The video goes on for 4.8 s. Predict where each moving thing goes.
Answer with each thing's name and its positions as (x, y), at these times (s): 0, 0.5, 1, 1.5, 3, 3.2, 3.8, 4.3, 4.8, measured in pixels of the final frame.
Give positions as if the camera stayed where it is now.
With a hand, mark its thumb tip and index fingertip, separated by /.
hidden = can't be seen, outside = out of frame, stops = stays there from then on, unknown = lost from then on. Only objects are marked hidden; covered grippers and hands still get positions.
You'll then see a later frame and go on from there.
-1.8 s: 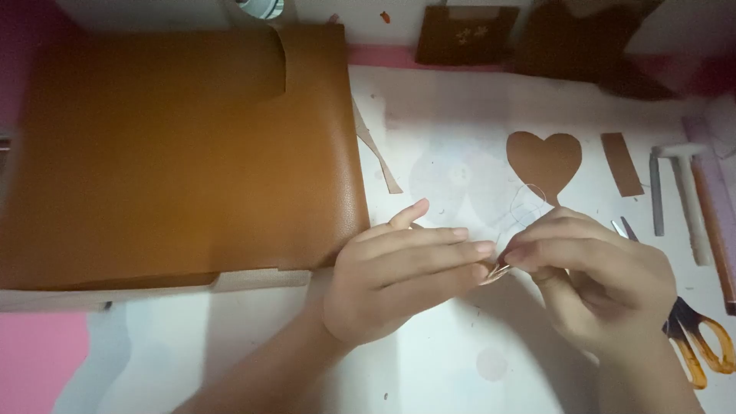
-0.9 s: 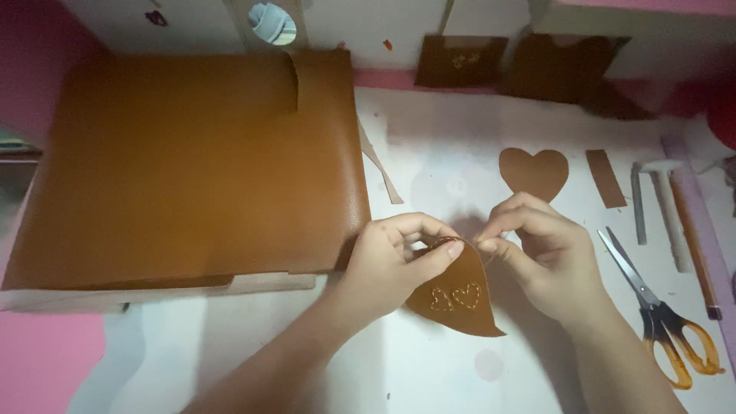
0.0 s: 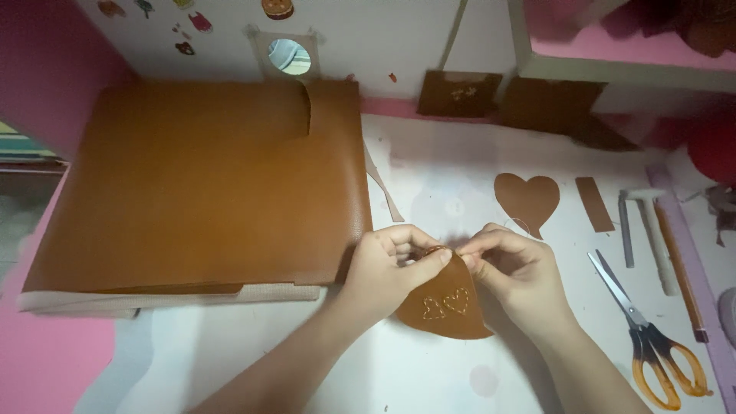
brown leather heart with stitched motifs: (445, 300) (439, 301) (445, 299) (446, 298) (461, 282) (461, 282) (461, 282) (467, 281) (462, 271)
sewing needle with thread: (454, 251) (456, 253) (450, 247) (444, 246) hidden hidden (522, 219) (533, 213) (589, 201)
left hand: (443, 257)/(443, 252) (442, 255)/(441, 252) (445, 255)/(443, 252) (446, 257)/(442, 252) outside unknown
right hand: (461, 263)/(457, 257) (463, 257)/(460, 257) (462, 258)/(458, 252) (449, 263)/(446, 249) (511, 215)/(507, 214) (506, 218)/(503, 216) (515, 216)/(509, 217) (525, 214)/(516, 223) (568, 221)/(578, 225)

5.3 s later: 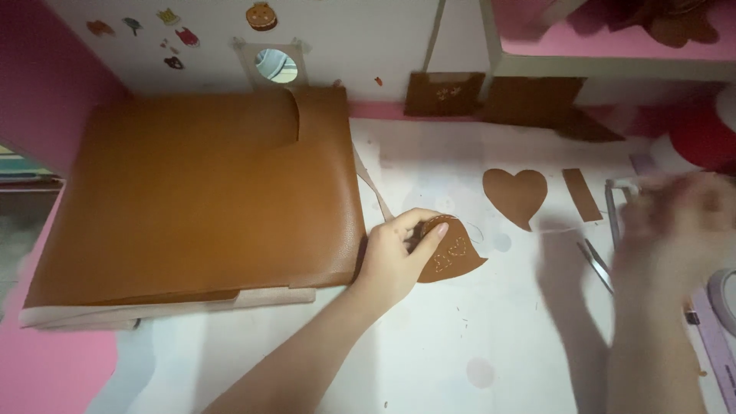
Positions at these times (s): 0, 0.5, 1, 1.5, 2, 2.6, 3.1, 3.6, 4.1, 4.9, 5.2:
brown leather heart with stitched motifs: (446, 251) (448, 262) (445, 262) (447, 261) (451, 260) (449, 227) (453, 249) (454, 251) (453, 252) (449, 253) (441, 256)
sewing needle with thread: hidden hidden hidden hidden (495, 214) (479, 252) hidden hidden hidden (458, 228) (461, 228)
left hand: (443, 229)/(446, 226) (444, 234)/(450, 233) (442, 232)/(440, 241) (445, 233)/(442, 245) (450, 237)/(448, 247) (435, 229)/(443, 234) (442, 228)/(442, 205) (443, 224)/(453, 219) (443, 227)/(451, 221) (448, 225)/(457, 217) (449, 230)/(450, 222)
right hand: (681, 175)/(664, 195) (462, 236)/(463, 229) (605, 181)/(607, 189) (546, 214)/(542, 198) (506, 214)/(512, 221) (493, 263)/(506, 273) (565, 196)/(551, 183) (513, 219)/(516, 220) (496, 236)/(496, 242) (473, 244)/(471, 247) (460, 263)/(455, 264)

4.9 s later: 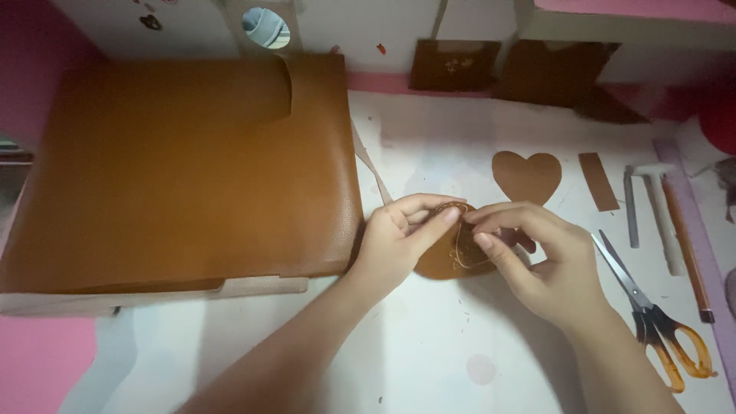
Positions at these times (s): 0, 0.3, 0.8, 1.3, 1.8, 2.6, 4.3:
brown leather heart with stitched motifs: (454, 246) (445, 249) (458, 251) (459, 254) (459, 251) (474, 228) (451, 232)
sewing needle with thread: (465, 219) (468, 218) (474, 218) (477, 219) (476, 219) (478, 226) hidden
left hand: (454, 214)/(464, 205) (454, 219)/(455, 211) (454, 220)/(460, 212) (455, 222)/(460, 214) (456, 224)/(453, 217) (459, 231)/(475, 236) (437, 206)/(432, 200)
right hand: (481, 237)/(478, 240) (465, 257)/(460, 258) (490, 232)/(489, 236) (491, 234)/(492, 240) (490, 235)/(489, 240) (484, 240)/(480, 236) (652, 203)/(666, 192)

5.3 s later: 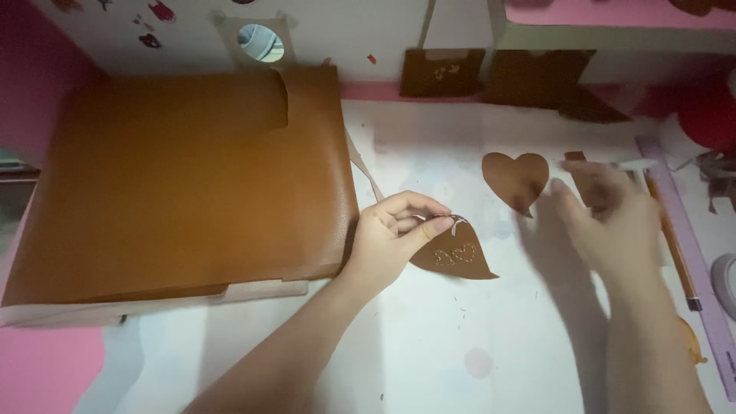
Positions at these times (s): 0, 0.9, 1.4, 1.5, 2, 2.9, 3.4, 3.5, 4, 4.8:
brown leather heart with stitched motifs: (451, 250) (451, 256) (456, 249) (451, 253) (450, 262) (457, 264) (456, 248) (457, 248) (462, 244) (454, 248)
sewing needle with thread: hidden (504, 198) hidden hidden hidden (471, 221) hidden hidden hidden (466, 225)
left hand: (448, 223)/(445, 217) (455, 227)/(451, 221) (449, 227)/(451, 205) (453, 227)/(453, 215) (448, 226)/(454, 226) (448, 215)/(455, 228) (449, 219)/(457, 206) (452, 228)/(462, 204) (447, 223)/(457, 217) (446, 219)/(451, 217)
right hand: (552, 191)/(561, 179) (521, 192)/(520, 201) (486, 221)/(484, 224) (471, 234)/(469, 233) (468, 245)/(465, 249) (486, 225)/(478, 226) (476, 233)/(478, 239) (478, 233)/(479, 239) (529, 208)/(496, 203) (482, 236)/(488, 246)

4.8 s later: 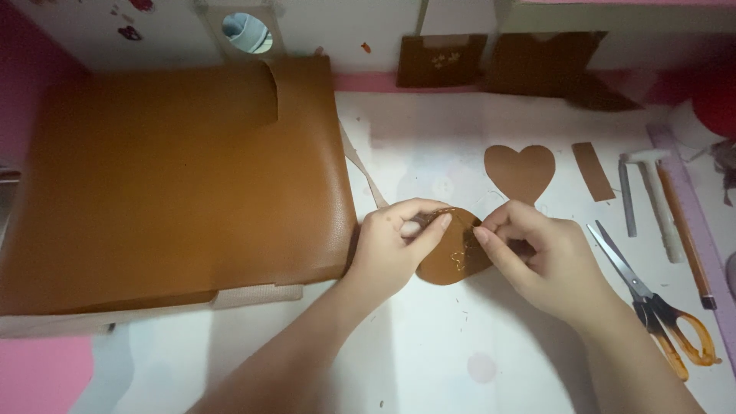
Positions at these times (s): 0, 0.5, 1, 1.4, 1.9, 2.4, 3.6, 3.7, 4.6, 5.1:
brown leather heart with stitched motifs: (454, 250) (454, 252) (455, 252) (455, 252) (460, 233) (462, 227) (467, 234) (470, 236) stops
sewing needle with thread: (467, 225) (469, 219) (471, 219) (472, 219) (475, 227) (471, 229) (495, 234) (494, 227) stops
left hand: (445, 220)/(451, 217) (446, 220)/(457, 215) (448, 223)/(458, 216) (449, 223)/(458, 215) (444, 230)/(455, 224) (452, 233)/(456, 230) (462, 230)/(454, 239) (463, 227)/(460, 249) (461, 233)/(460, 256) (463, 231)/(465, 248)
right hand: (483, 236)/(490, 247) (486, 235)/(492, 246) (487, 234)/(492, 243) (487, 234)/(494, 246) (485, 241)/(485, 236) (480, 239)/(481, 240) (525, 213)/(508, 229) (529, 214)/(509, 229) (532, 221)/(506, 233) (528, 221)/(503, 236)

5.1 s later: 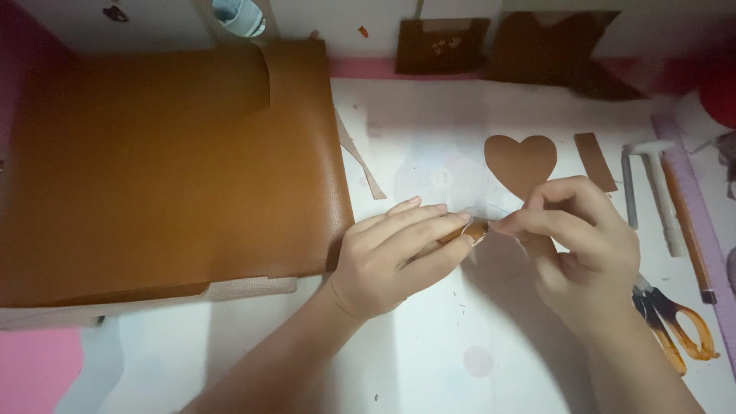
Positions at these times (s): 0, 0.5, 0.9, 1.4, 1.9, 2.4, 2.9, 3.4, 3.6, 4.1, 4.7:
brown leather heart with stitched motifs: (471, 232) (476, 233) (457, 284) (457, 291) (454, 270) (457, 268) (452, 261) (455, 235) stops
sewing needle with thread: (488, 222) (486, 229) (480, 236) (470, 237) (459, 216) (455, 213) (445, 207) hidden hidden hidden hidden
left hand: (461, 223)/(462, 241) (457, 233)/(468, 236) (464, 242)/(464, 236) (461, 242)/(458, 232) (451, 220)/(448, 215) (449, 222)/(444, 215) (443, 212)/(439, 206) (437, 201)/(432, 175) (442, 207)/(437, 179) (437, 204)/(432, 183) (439, 207)/(436, 186)
right hand: (528, 213)/(502, 229) (537, 222)/(501, 228) (490, 228)/(488, 233) (472, 240)/(472, 237) (468, 227)/(461, 218) (463, 220)/(462, 212) (454, 208)/(452, 207) (673, 141)/(715, 138) (504, 199)/(514, 172) (522, 188)/(513, 192) (466, 207)/(470, 205)

